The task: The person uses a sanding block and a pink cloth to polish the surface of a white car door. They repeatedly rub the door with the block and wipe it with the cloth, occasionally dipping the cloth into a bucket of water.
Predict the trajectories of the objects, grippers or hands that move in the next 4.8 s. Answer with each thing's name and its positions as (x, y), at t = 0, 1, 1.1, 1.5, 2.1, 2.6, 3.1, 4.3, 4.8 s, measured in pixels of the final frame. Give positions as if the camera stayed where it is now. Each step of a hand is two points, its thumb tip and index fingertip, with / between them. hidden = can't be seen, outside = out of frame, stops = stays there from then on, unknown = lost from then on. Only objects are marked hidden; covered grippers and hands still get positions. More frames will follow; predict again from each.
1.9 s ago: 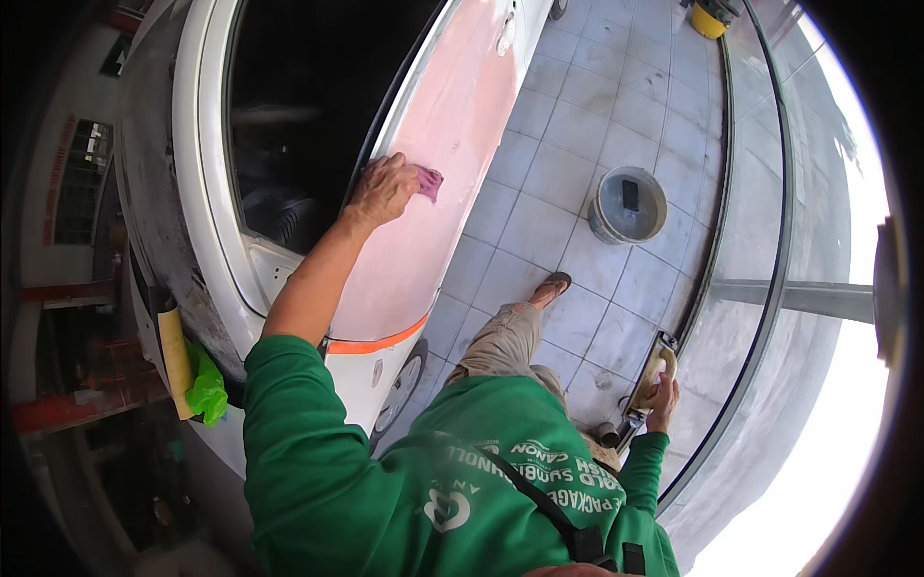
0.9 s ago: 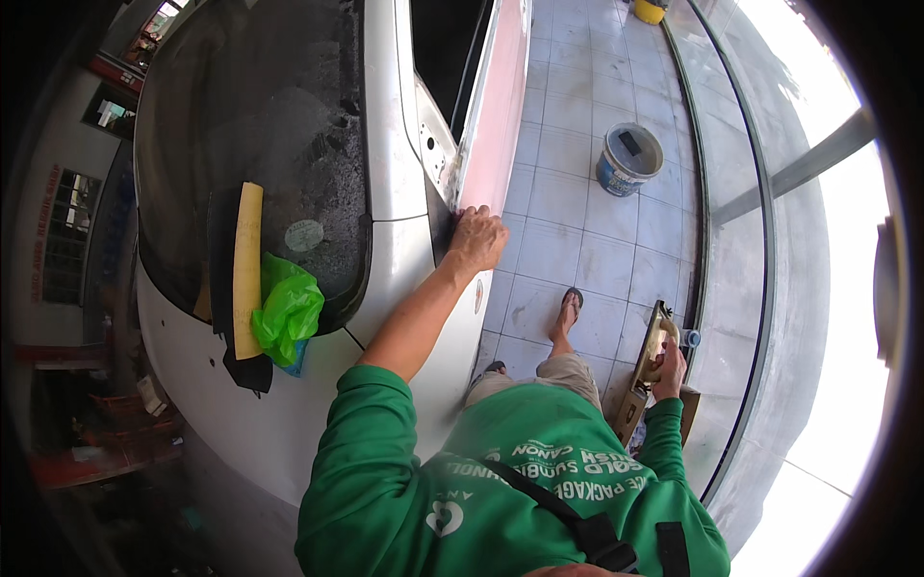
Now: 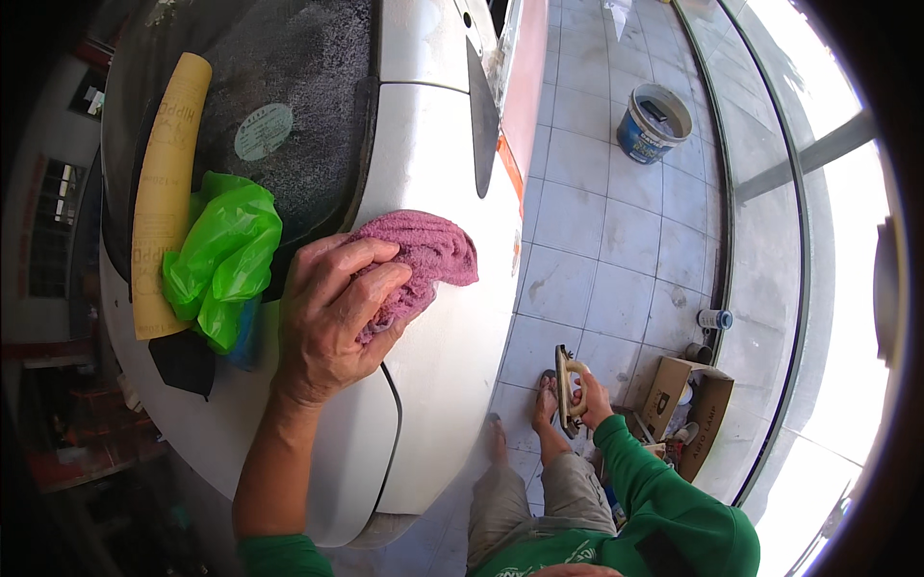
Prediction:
pink cloth: (416, 260) (422, 272) (423, 274) (426, 248) (627, 151) (581, 62) outside outside outside
sanding block with handle: (567, 391) (531, 443) (536, 440) (611, 392) (604, 137) (586, 99) (533, 6) outside outside
left hand: (409, 305)/(409, 268) (433, 321)/(408, 265) (433, 330)/(407, 263) (422, 297)/(404, 237) (653, 184)/(630, 125) (569, 37)/(568, 47) outside outside outside
right hand: (586, 371)/(577, 380) (547, 431)/(540, 431) (556, 428)/(548, 429) (633, 374)/(620, 383) (610, 131)/(602, 148) (600, 83)/(590, 95) outside/(531, 9) outside outside

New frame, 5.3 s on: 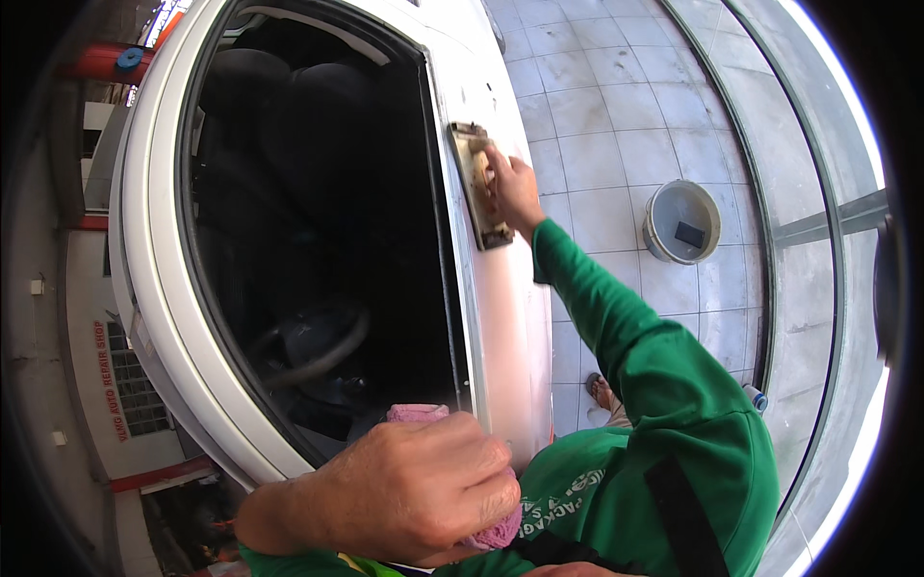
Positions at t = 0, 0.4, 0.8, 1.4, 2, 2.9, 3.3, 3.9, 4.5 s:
pink cloth: (491, 522) (491, 516) (491, 485) (528, 494) (481, 481) (455, 461) stops
sanding block with handle: (481, 186) (486, 244) (489, 277) (504, 228) (484, 145) (486, 215) (482, 239) (484, 175) (472, 123)
left hand: (490, 518)/(490, 489) (490, 502)/(485, 482) (483, 489)/(475, 460) (505, 486)/(494, 454) (479, 479)/(455, 461) (454, 468)/(449, 440) (459, 465)/(451, 440) (464, 460)/(453, 437) (455, 462)/(447, 436)
right hand: (488, 148)/(487, 169) (500, 209)/(495, 233) (508, 243)/(498, 261) (517, 193)/(511, 216) (492, 109)/(489, 133) (491, 187)/(503, 199) (488, 205)/(494, 226) (493, 140)/(503, 160) (483, 91)/(480, 105)

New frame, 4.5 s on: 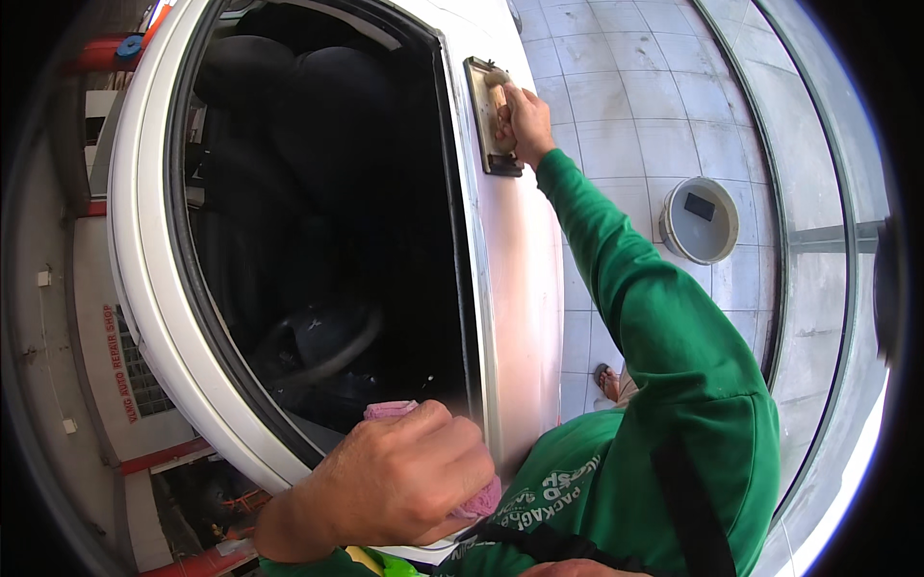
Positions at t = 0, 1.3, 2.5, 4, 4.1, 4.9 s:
pink cloth: (478, 495) (478, 492) (423, 358) (695, 245) (697, 244) (647, 201)
sanding block with handle: (492, 117) (504, 211) (515, 164) (740, 282) (745, 282) (755, 280)
left hand: (471, 492)/(465, 471) (471, 491)/(462, 470) (452, 380)/(441, 347) (705, 249)/(692, 242) (706, 249)/(694, 242) (657, 199)/(638, 195)
right hand: (505, 83)/(501, 98) (517, 179)/(513, 195) (537, 136)/(528, 149) (755, 274)/(746, 272) (758, 274)/(749, 272) (767, 272)/(759, 270)

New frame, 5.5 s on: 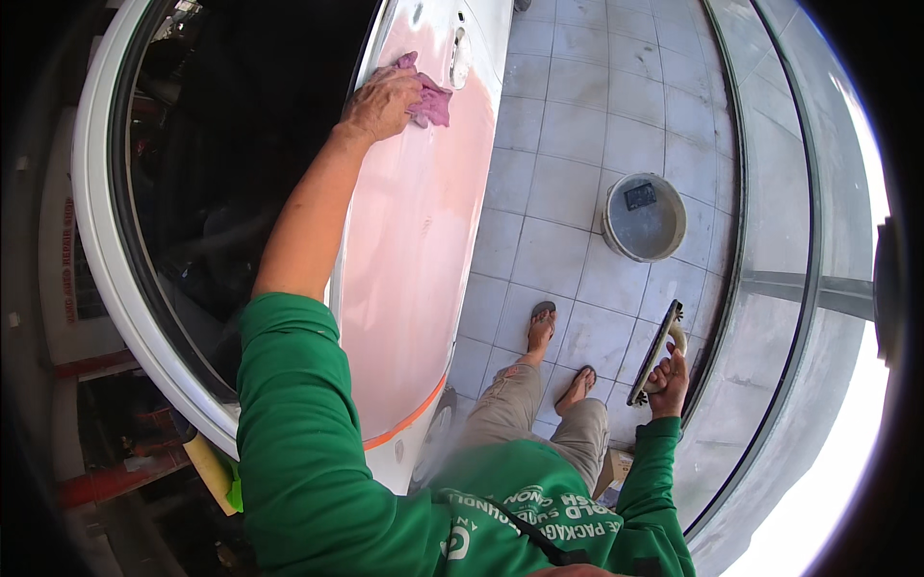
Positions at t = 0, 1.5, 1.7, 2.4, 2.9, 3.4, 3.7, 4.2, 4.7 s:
pink cloth: (424, 97) (327, 501) (318, 497) (316, 498) (410, 533) (543, 529) (585, 505) (628, 466) (674, 360)
sanding block with handle: (658, 353) (497, 519) (463, 526) (439, 515) (446, 531) (526, 520) (570, 494) (613, 447) (652, 343)
left hand: (403, 104)/(417, 98) (326, 501)/(324, 498) (327, 503)/(321, 501) (327, 503)/(317, 502) (411, 537)/(410, 532) (421, 475)/(403, 449) (386, 375)/(364, 338) (402, 156)/(375, 115) (377, 83)/(372, 104)
right hand: (680, 350)/(670, 344) (509, 523)/(508, 517) (474, 530)/(473, 525) (443, 509)/(446, 506) (467, 539)/(461, 509) (563, 528)/(558, 513) (609, 502)/(602, 489) (654, 463)/(645, 443) (705, 347)/(688, 325)

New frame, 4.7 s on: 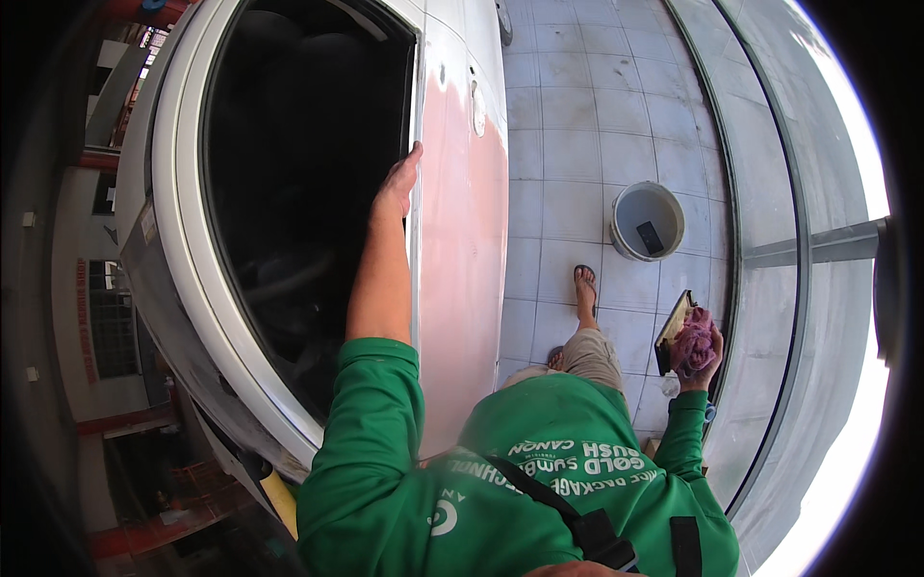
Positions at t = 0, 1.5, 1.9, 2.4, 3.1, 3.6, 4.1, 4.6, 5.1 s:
pink cloth: (693, 342) (565, 40) (519, 36) (525, 63) (538, 175) (465, 133) (400, 234) stops
sanding block with handle: (673, 332) (567, 54) (525, 50) (530, 80) (524, 211) (525, 219) (455, 217) (449, 244) (445, 224)
left hand: (421, 146)/(412, 162) (408, 369)/(429, 400) (420, 194)/(446, 240) (421, 235)/(434, 270) (535, 207)/(527, 201) (552, 237)/(526, 229) (473, 227)/(467, 247) (460, 256)/(463, 284) (457, 235)/(460, 262)
right hand: (716, 326)/(699, 311) (559, 44)/(563, 49) (519, 42)/(524, 46) (530, 73)/(531, 78) (539, 166)/(532, 185) (462, 133)/(463, 144) (406, 230)/(393, 244) stops

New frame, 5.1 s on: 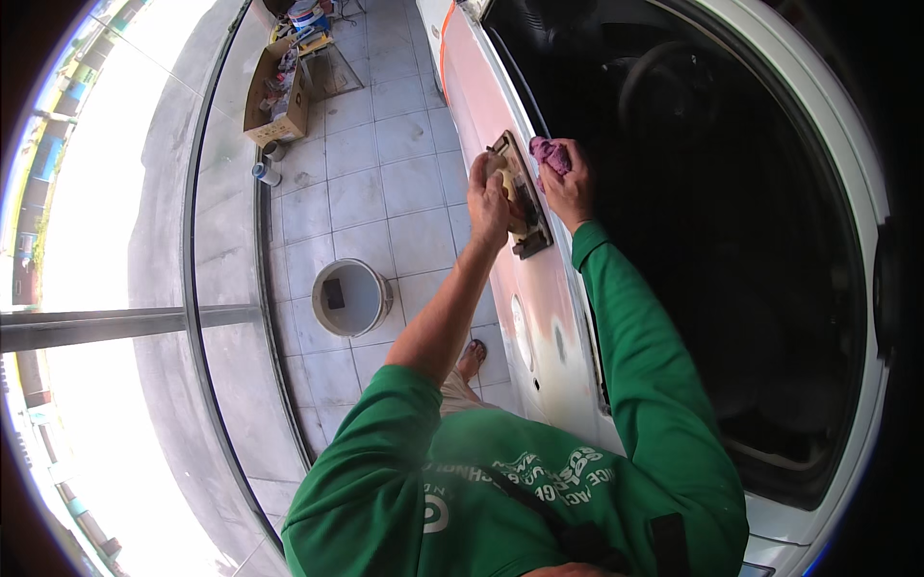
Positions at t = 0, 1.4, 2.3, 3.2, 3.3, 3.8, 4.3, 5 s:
sanding block with handle: (518, 195) (513, 189) (500, 180) (522, 206) (505, 166) (506, 171) (507, 172) (537, 297)
left hand: (498, 182)/(490, 162) (504, 177)/(495, 156) (490, 166)/(486, 150) (500, 185)/(492, 164) (490, 153)/(485, 138) (490, 159)/(485, 142) (494, 166)/(489, 149) (524, 269)/(518, 239)

